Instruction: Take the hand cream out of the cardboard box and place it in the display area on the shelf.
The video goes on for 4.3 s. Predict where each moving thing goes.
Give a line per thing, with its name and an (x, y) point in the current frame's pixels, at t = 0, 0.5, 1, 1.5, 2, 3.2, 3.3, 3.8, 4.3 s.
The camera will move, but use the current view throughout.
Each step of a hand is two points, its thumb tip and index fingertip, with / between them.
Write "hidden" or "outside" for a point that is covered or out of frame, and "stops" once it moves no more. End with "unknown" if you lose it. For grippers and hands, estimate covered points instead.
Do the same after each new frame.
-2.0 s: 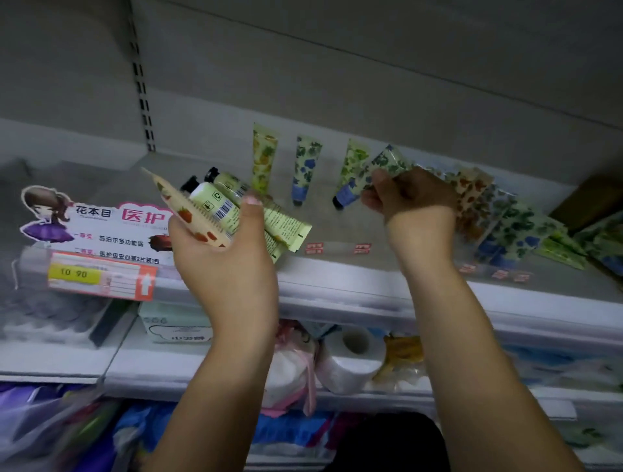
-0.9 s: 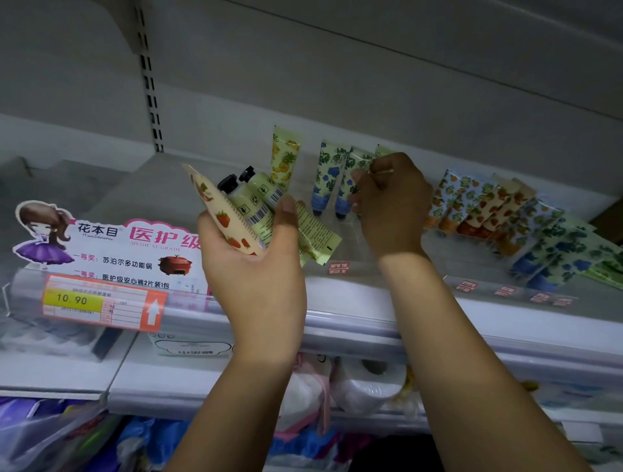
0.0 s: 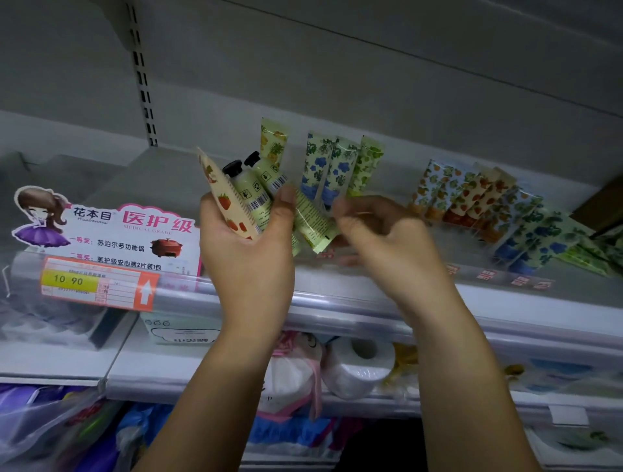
pineapple print hand cream tube: (297, 206) (339, 208) (359, 192) (334, 146) (298, 157) (292, 157) (293, 156) (293, 157) (298, 152)
green hand cream tube: (256, 200) (261, 204) (267, 204) (219, 164) (212, 163) (221, 166) stops
strawberry print hand cream tube: (227, 198) (230, 194) (237, 199) (195, 168) (191, 174) (198, 173) (199, 173) (202, 172) (205, 172)
left hand: (288, 187)/(254, 182) (290, 189)/(257, 186) (298, 186)/(274, 197) (237, 150)/(213, 152) (228, 149)/(204, 146) (239, 151)/(220, 147) (240, 152)/(219, 147) (243, 156)/(222, 153) (243, 153)/(227, 152)
right hand: (333, 213)/(334, 211) (387, 219)/(370, 224) (355, 201)/(357, 195) (344, 148)/(355, 152) (300, 156)/(312, 160) (293, 150)/(299, 156) (293, 150)/(299, 156) (295, 152)/(301, 156) (312, 130)/(317, 131)

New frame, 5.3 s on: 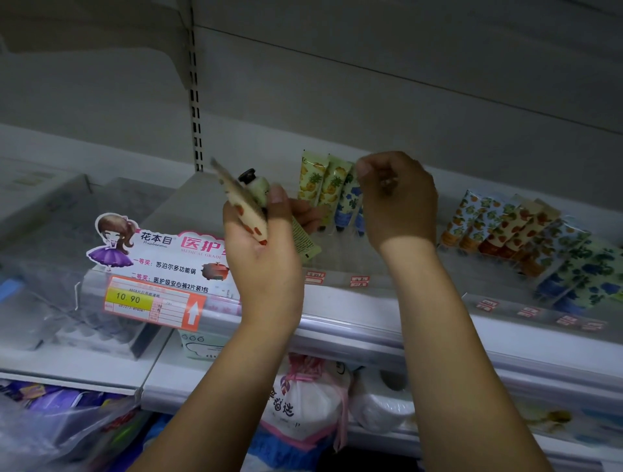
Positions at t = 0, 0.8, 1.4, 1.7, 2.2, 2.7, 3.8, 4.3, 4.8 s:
green hand cream tube: (288, 224) (350, 231) (449, 192) (465, 195) (427, 205) (420, 208) stops
strawberry print hand cream tube: (242, 203) (275, 203) (321, 204) (347, 188) (361, 203) (363, 205) (502, 256) (592, 256) (543, 245)
left hand: (277, 192)/(273, 186) (308, 192)/(309, 188) (344, 204)/(338, 212) (368, 185)/(365, 199) (382, 204)/(361, 203) (383, 206)/(365, 210) (482, 257)/(463, 270) (552, 241)/(546, 243) (504, 221)/(499, 251)
right hand: (364, 165)/(359, 169) (355, 250)/(371, 238) (439, 205)/(442, 205) (459, 203)/(461, 206) (428, 211)/(432, 216) (417, 208)/(420, 223) (496, 260)/(494, 254) (617, 239)/(615, 242) (578, 205)/(571, 217)

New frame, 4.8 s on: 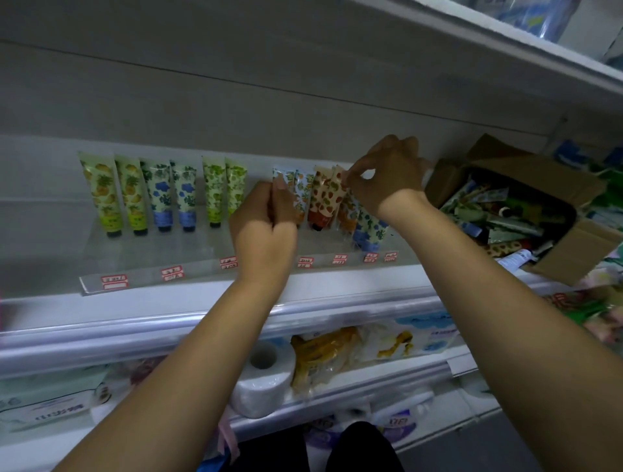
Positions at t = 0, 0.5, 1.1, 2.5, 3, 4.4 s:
green hand cream tube: hidden hidden hidden hidden (438, 257) (478, 220)
blue and orange hand cream tube: hidden hidden hidden (398, 215) (414, 242) (457, 208)
left hand: (277, 185)/(288, 212) (272, 188)/(281, 216) (271, 187)/(280, 216) (408, 229)/(418, 263) (396, 229)/(414, 259) (404, 228)/(415, 254)
right hand: (345, 163)/(347, 174) (329, 171)/(337, 176) (329, 170)/(342, 176) (410, 209)/(408, 212) (429, 262)/(428, 221) (467, 221)/(475, 237)

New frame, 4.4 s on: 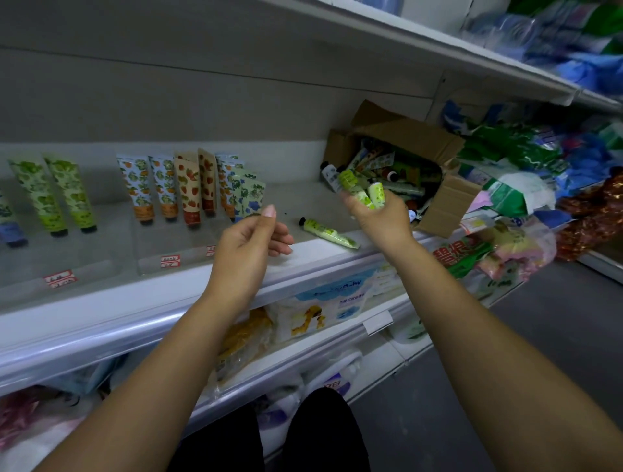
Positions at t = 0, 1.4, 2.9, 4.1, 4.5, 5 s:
green hand cream tube: hidden outside (144, 443) outside outside outside
green hand cream tube: (376, 196) (154, 418) (112, 372) outside outside outside
green hand cream tube: (354, 189) (133, 451) (90, 406) outside outside outside
blue and orange hand cream tube: (334, 179) outside (34, 406) outside outside outside
left hand: (269, 209)/(286, 233) (93, 421)/(99, 457) (67, 362)/(96, 346) outside outside outside
right hand: (342, 192)/(356, 206) (149, 409)/(142, 415) (196, 359)/(188, 375) (42, 173)/(61, 202) (22, 201)/(55, 213) (36, 216)/(65, 222)

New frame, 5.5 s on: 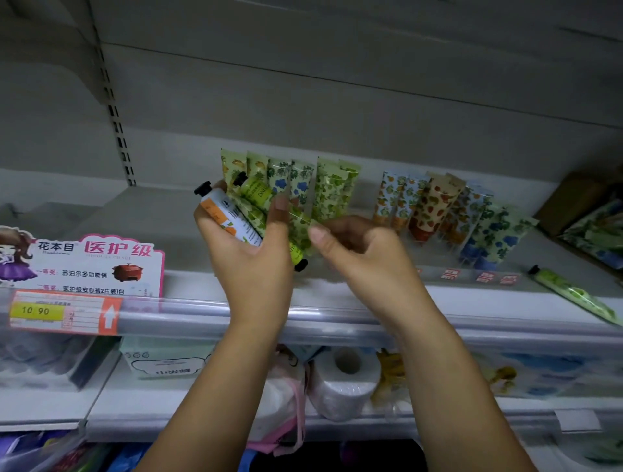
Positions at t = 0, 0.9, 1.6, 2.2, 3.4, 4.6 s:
green hand cream tube: (277, 208) (413, 186) (351, 205) (347, 205) (351, 200) (351, 200)
green hand cream tube: (261, 222) (289, 233) (286, 234) (287, 233) (328, 238) (356, 211)
blue and orange hand cream tube: (230, 217) (260, 213) (251, 211) (249, 212) (280, 211) (263, 226)
left hand: (281, 194)/(233, 182) (310, 201)/(280, 197) (283, 202)/(279, 196) (280, 202)/(277, 195) (307, 209)/(313, 206) (252, 189)/(280, 214)
right hand: (310, 231)/(310, 236) (411, 190)/(407, 202) (349, 201)/(362, 212) (346, 209)/(353, 208) (325, 264)/(330, 260) (352, 230)/(360, 227)

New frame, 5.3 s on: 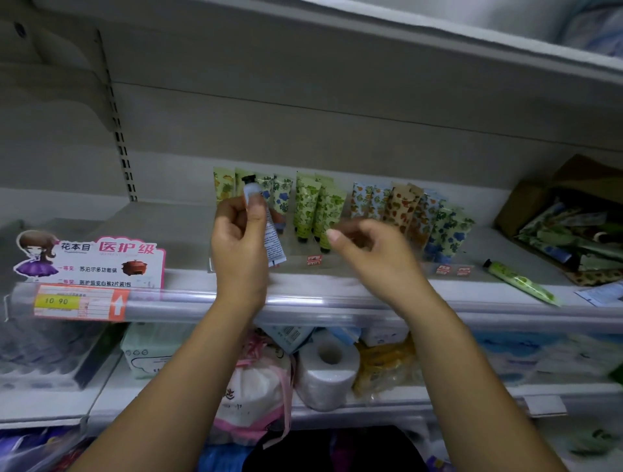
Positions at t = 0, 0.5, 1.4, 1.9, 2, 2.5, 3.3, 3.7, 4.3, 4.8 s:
blue and orange hand cream tube: (264, 222) (351, 241) (413, 197) (361, 213) (360, 214) (360, 214) (359, 214) (359, 214) hidden hidden
green hand cream tube: (522, 282) (522, 282) (522, 282) (522, 282) (522, 282) (522, 282) (522, 282) (496, 264) (520, 251) (507, 243)
left hand: (255, 197)/(259, 206) (329, 217)/(332, 223) (329, 184)/(338, 226) (321, 196)/(334, 224) (322, 196)/(335, 225) (325, 195)/(338, 222) (518, 223)/(525, 248) (554, 261)/(524, 272) (521, 251)/(506, 247) (510, 239)/(516, 242)
right hand: (331, 234)/(328, 233) (393, 251)/(385, 237) (445, 177)/(441, 185) (372, 191)/(378, 208) (369, 192)/(376, 206) (369, 191)/(377, 188) (544, 248)/(543, 250) (616, 275)/(615, 270) (599, 247)/(620, 232) (584, 262)/(585, 252)

